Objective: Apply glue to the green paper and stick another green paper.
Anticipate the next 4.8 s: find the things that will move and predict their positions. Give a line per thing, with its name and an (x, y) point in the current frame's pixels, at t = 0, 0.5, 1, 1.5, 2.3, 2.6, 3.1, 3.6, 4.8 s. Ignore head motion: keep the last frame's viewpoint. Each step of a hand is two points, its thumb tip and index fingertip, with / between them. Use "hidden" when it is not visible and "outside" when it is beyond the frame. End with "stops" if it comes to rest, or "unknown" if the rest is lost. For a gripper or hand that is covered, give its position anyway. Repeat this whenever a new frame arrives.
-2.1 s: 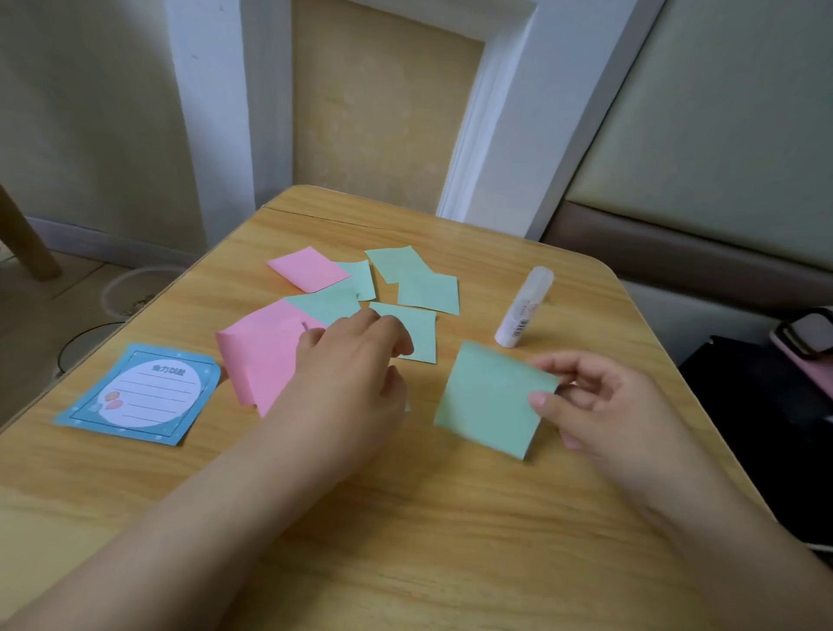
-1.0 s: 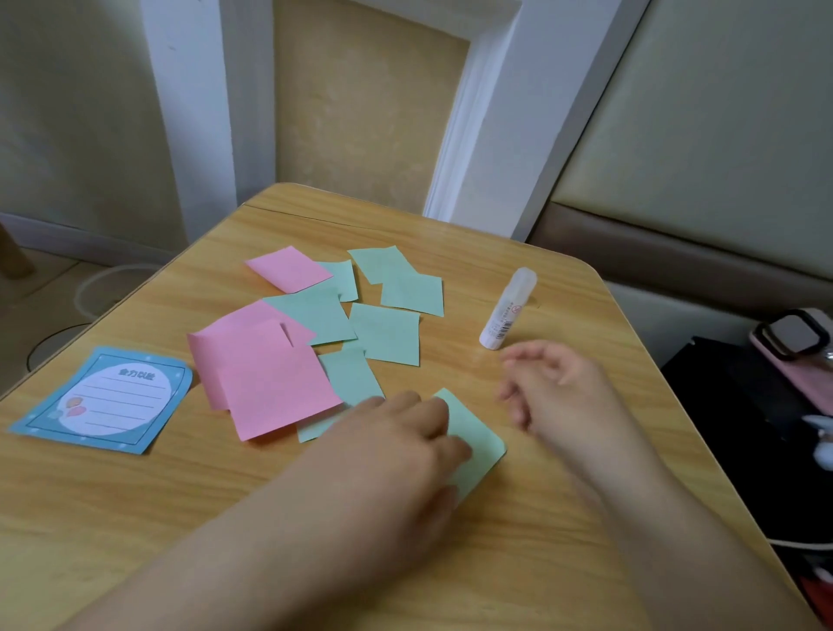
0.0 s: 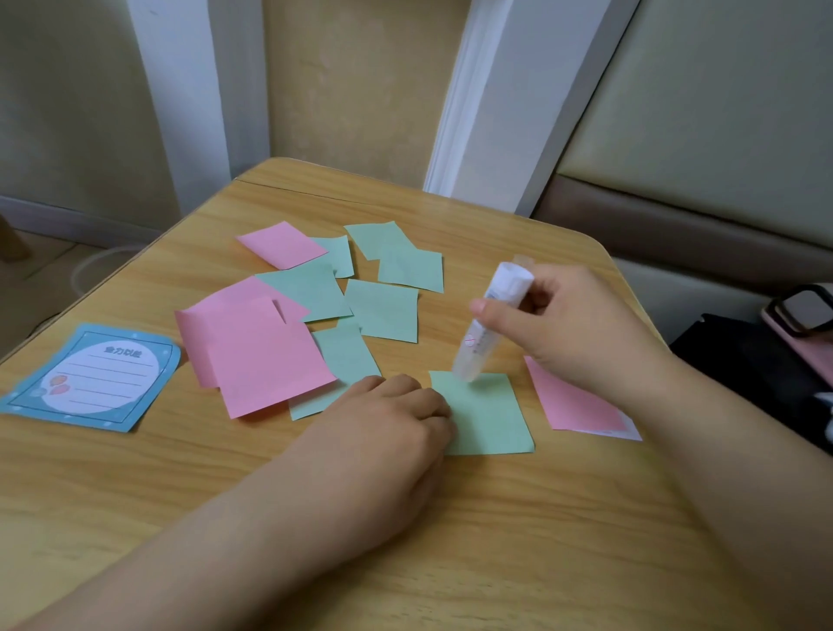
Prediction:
white glue stick: (492, 321) (484, 339) (537, 346) (486, 351) (548, 365) (533, 367) (481, 379) (540, 384) (509, 415)
left hand: (436, 451)/(442, 455) (432, 454)/(437, 460) (429, 449)/(433, 456) (431, 462)/(430, 471) (431, 457)/(428, 468) (431, 462)/(429, 475) (429, 461)/(438, 474) (431, 459)/(427, 480) (424, 466)/(420, 480)
right hand: (465, 303)/(489, 326) (460, 327)/(481, 343) (516, 333)/(534, 350) (466, 334)/(484, 356) (526, 349)/(541, 369) (508, 350)/(527, 380) (461, 361)/(484, 387) (522, 366)/(533, 385) (511, 379)/(514, 413)

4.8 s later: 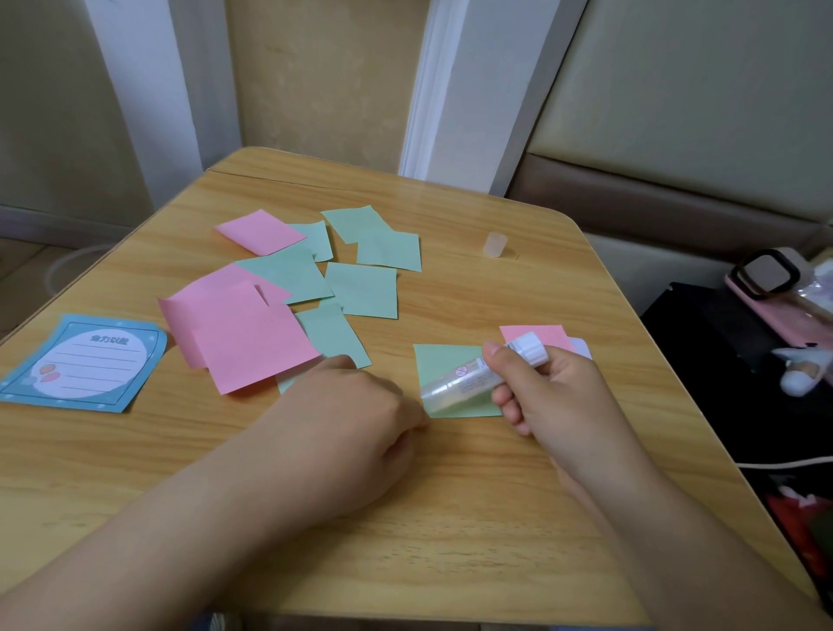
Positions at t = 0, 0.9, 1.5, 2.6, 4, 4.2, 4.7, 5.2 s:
white glue stick: (483, 373) (503, 375) (538, 399) (514, 284) (437, 239) stops
green paper square: (362, 290) (362, 290) (362, 290) (362, 290) (362, 290) (356, 275) (482, 348) (533, 339)
left hand: (407, 426)/(406, 442) (404, 425)/(390, 443) (406, 425)/(390, 445) (418, 390)/(432, 382) (285, 264)/(280, 270) (291, 267)/(290, 268) (438, 346)/(424, 363) (430, 364)/(441, 354)
right hand: (485, 343)/(488, 374) (506, 344)/(512, 385) (541, 367)/(548, 414) (503, 289)/(487, 284) (354, 288)/(342, 250) (380, 245)/(341, 224) (495, 353)/(479, 318) (542, 355)/(534, 368)

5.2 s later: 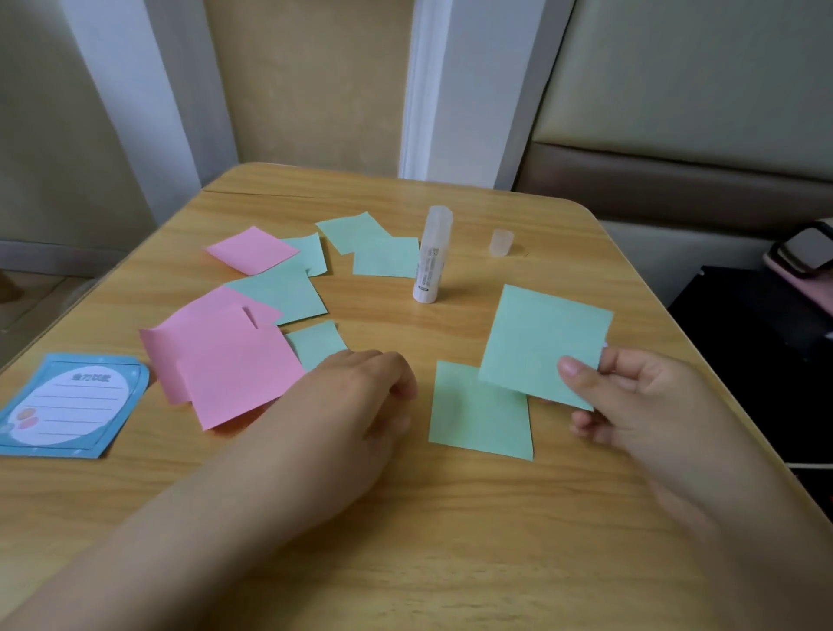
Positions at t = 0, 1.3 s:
green paper square: (545, 346) (449, 388)
left hand: (427, 385)/(439, 372) (372, 516)/(364, 485)
right hand: (556, 365)/(548, 380) (468, 399)/(482, 411)

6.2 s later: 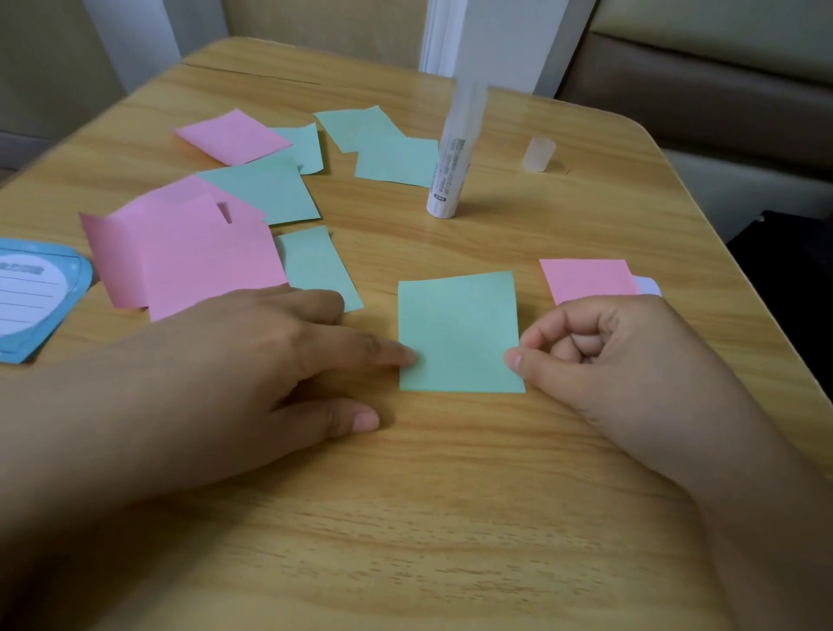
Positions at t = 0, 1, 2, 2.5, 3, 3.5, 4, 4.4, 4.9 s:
green paper square: (459, 333) (451, 339) (450, 351) (468, 338) (463, 284) (456, 306) (466, 309) (471, 254) (496, 302)
left hand: (387, 436)/(404, 386) (406, 411)/(449, 333) (454, 367)/(450, 272) (460, 354)/(453, 244) (474, 243)/(453, 270) (451, 204)/(456, 225) (423, 217)/(438, 222) (479, 245)/(487, 232) (479, 233)/(462, 267)
right hand: (498, 356)/(522, 373) (478, 343)/(416, 302) (430, 418)/(443, 274) (439, 383)/(460, 317) (494, 297)/(501, 196) (504, 262)/(496, 288) (492, 283)/(510, 279) (470, 295)/(464, 220) (544, 244)/(522, 258)

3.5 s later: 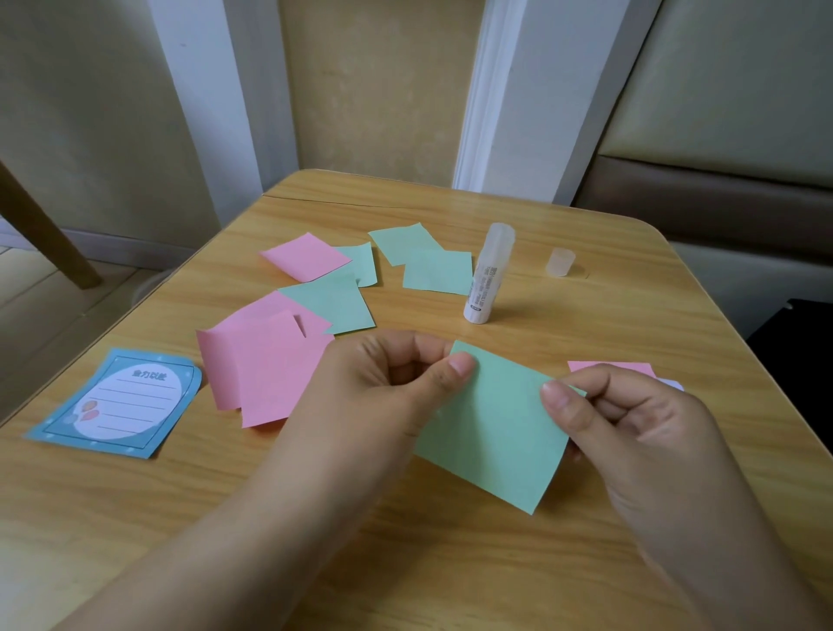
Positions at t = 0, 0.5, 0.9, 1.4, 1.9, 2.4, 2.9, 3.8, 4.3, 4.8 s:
green paper square: (495, 425) (503, 426) (505, 381) (528, 422) (533, 428) (531, 429) (539, 439) (536, 440) (536, 440) (539, 426)
left hand: (490, 349)/(493, 360) (466, 351)/(478, 354) (512, 377)/(518, 360) (513, 376)/(499, 392) (501, 359)/(492, 379) (499, 360)/(497, 378) (506, 370)/(505, 389) (523, 357)/(487, 390) (518, 358)/(489, 393) (504, 385)/(485, 401)
right hand: (533, 391)/(527, 409) (524, 407)/(538, 402) (507, 420)/(500, 358) (565, 375)/(547, 382) (568, 373)/(546, 389) (566, 373)/(545, 389) (565, 374)/(548, 405) (566, 368)/(555, 420) (556, 363)/(548, 413) (560, 390)/(522, 388)

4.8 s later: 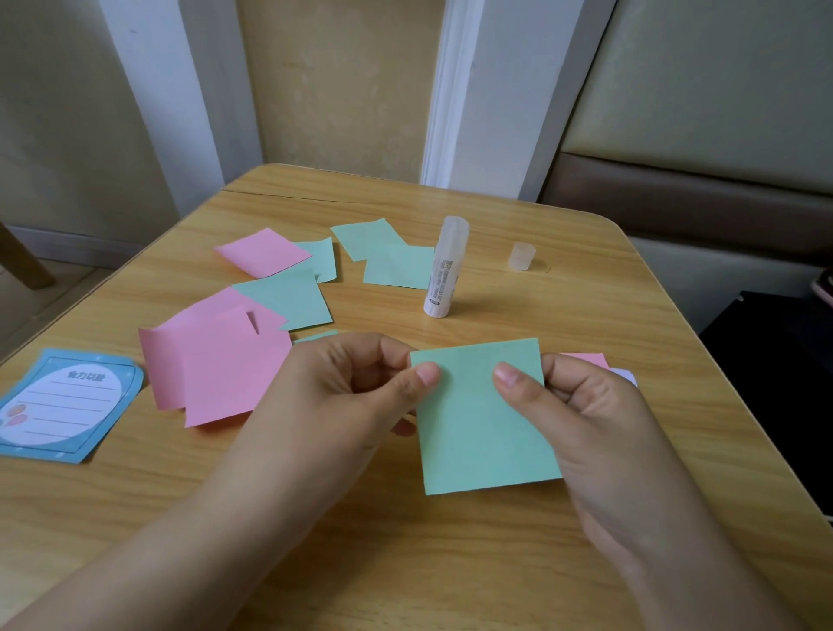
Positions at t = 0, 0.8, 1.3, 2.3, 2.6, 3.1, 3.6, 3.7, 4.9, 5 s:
green paper square: (484, 415) (490, 414) (447, 400) (449, 397) (480, 390) (484, 378) (471, 469) (467, 461) stops
left hand: (444, 375)/(432, 392) (469, 398)/(477, 418) (449, 371)/(451, 378) (454, 361)/(431, 382) (476, 415)/(473, 432) (454, 398)/(445, 417) (403, 502)/(437, 504) (415, 496)/(444, 489) (424, 472)/(436, 411) (426, 472)/(438, 409)
right hand: (502, 379)/(469, 378) (504, 378)/(475, 391) (483, 398)/(459, 399) (469, 400)/(463, 380) (506, 383)/(475, 362) (519, 367)/(507, 357) (534, 424)/(474, 414) (510, 434)/(457, 421) (523, 474)/(463, 451) (542, 472)/(478, 452)

